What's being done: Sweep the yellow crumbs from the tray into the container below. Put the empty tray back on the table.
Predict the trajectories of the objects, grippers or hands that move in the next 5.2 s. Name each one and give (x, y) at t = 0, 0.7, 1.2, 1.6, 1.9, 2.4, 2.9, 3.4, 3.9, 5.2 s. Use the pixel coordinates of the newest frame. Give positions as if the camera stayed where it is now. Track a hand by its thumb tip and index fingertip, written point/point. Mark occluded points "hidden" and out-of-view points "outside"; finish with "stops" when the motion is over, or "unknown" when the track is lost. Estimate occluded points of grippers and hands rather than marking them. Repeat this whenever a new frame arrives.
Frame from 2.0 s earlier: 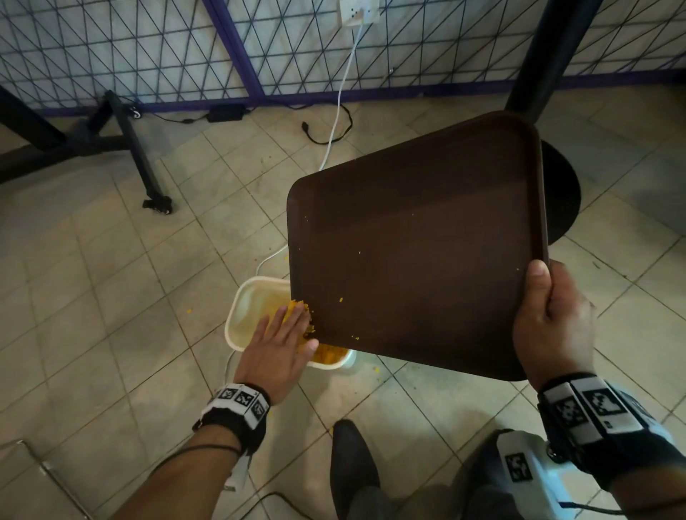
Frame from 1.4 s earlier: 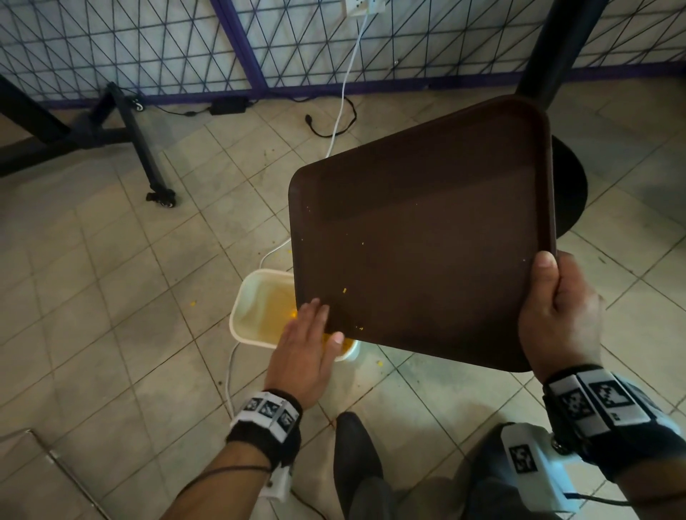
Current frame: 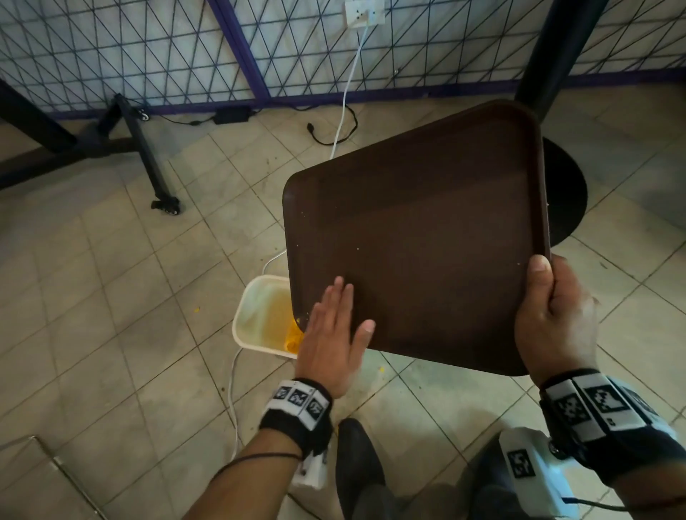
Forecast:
brown plastic tray: (423, 241) (428, 239) (436, 238) (433, 236) (423, 238) (422, 242) (434, 239) (418, 272) (439, 304) hidden
left hand: (366, 319)/(346, 283) (393, 273)/(364, 237) (334, 223)/(308, 203) (337, 312)/(318, 288) (333, 346)/(322, 322) (313, 342)/(301, 318) (305, 336)/(293, 309) (279, 287)/(282, 286) (277, 317)/(271, 317) unknown
right hand: (540, 259)/(522, 276) (543, 258)/(525, 274) (555, 257)/(537, 278) (549, 256)/(530, 276) (540, 257)/(522, 268) (539, 256)/(522, 262) (557, 252)/(538, 269) (552, 252)/(530, 278) (610, 296)/(594, 323) unknown

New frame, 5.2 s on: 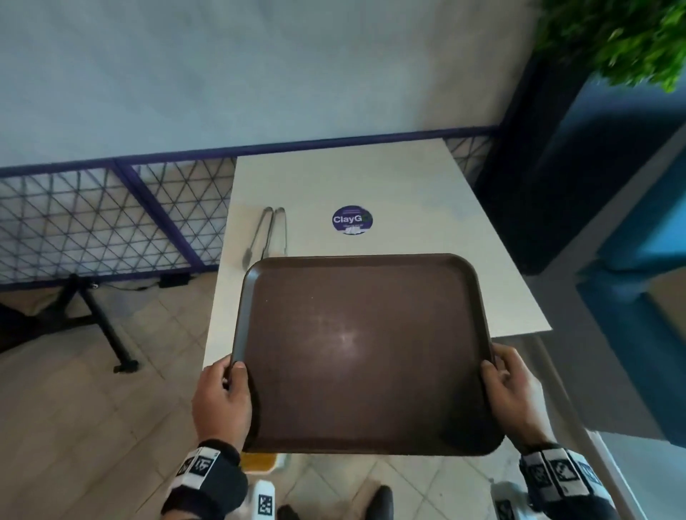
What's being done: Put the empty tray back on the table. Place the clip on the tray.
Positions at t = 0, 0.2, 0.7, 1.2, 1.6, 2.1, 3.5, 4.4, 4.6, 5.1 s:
brown plastic tray: (364, 352) (377, 321) (375, 256) (373, 227) (376, 225) stops
metal tongs: (258, 236) (258, 236) (258, 236) (258, 236) (258, 236) (263, 228) (323, 217) (349, 235) (354, 235) (356, 234)
metal tongs: (277, 236) (277, 236) (277, 236) (277, 236) (277, 236) (277, 236) (356, 206) (388, 217) stops
left hand: (236, 364)/(233, 359) (257, 334)/(257, 326) (287, 266)/(290, 261) (298, 239)/(295, 241) (307, 241)/(304, 242) (270, 212)/(268, 213) (310, 214)/(310, 201) (350, 233)/(344, 222) (356, 233)/(349, 222) (357, 233)/(351, 222)
right hand: (485, 364)/(483, 349) (486, 329)/(484, 320) (457, 261)/(461, 259) (438, 229)/(443, 227) (437, 222)/(441, 222) (388, 196)/(394, 198) (368, 212)/(365, 215) (407, 221)/(401, 218) stops

